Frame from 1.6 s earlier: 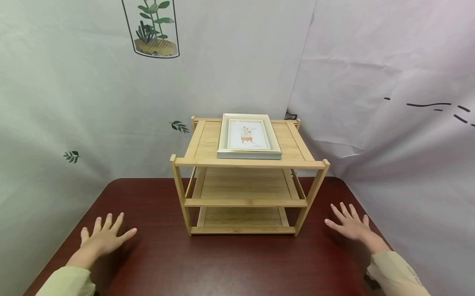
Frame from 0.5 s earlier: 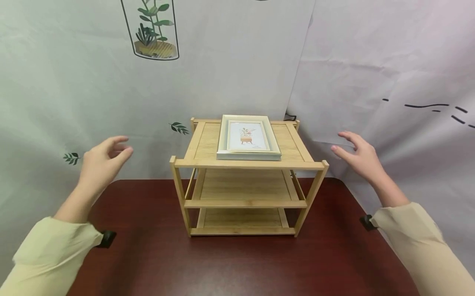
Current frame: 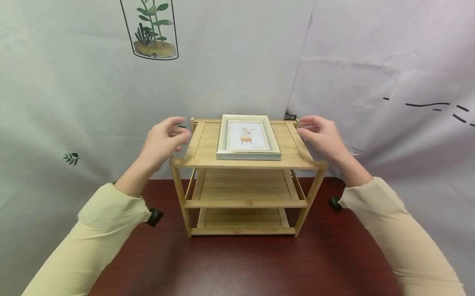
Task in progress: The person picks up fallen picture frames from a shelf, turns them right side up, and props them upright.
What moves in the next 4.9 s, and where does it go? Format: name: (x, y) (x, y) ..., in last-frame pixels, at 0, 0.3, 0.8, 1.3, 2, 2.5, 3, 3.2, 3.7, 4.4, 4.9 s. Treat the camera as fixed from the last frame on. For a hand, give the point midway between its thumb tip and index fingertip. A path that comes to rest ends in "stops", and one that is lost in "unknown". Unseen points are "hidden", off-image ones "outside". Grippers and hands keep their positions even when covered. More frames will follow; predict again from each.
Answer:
cream picture frame with plant print: (247, 136) (247, 136) (247, 136) (247, 136) (247, 131) (246, 117) (248, 109) (251, 109) (255, 111) stops
left hand: (183, 126) (203, 127) (219, 135) (216, 141) (221, 132) (216, 124) (216, 122) (216, 121) (219, 123) (224, 124) (227, 125)
right hand: (296, 124) (280, 128) (270, 135) (269, 137) (271, 131) (272, 121) (277, 117) (279, 118) (281, 117) (273, 68) (222, 53)

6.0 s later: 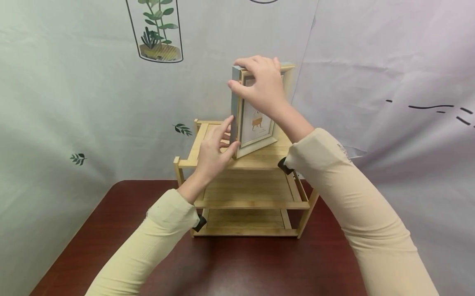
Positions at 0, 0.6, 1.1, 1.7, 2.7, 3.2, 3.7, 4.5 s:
cream picture frame with plant print: (260, 113) (259, 112) (258, 112) (257, 112) (250, 110) (244, 111) stops
left hand: (232, 128) (236, 132) (231, 128) (235, 132) (214, 123) (211, 127) (211, 128) (209, 117)
right hand: (228, 69) (233, 71) (232, 71) (230, 70) (220, 70) (208, 73) (205, 74) (240, 57)

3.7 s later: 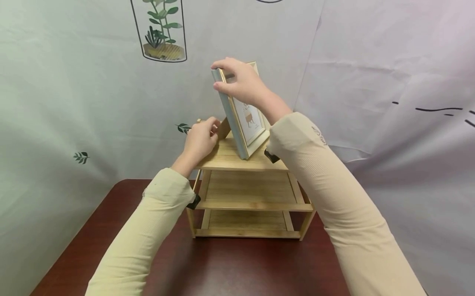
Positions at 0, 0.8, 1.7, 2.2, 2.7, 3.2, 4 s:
left hand: (213, 129) (212, 117) (234, 119) (229, 122) (223, 122) (219, 121) (219, 120)
right hand: (209, 73) (244, 56) (262, 93) (262, 97) (271, 104) (276, 112) (281, 117)

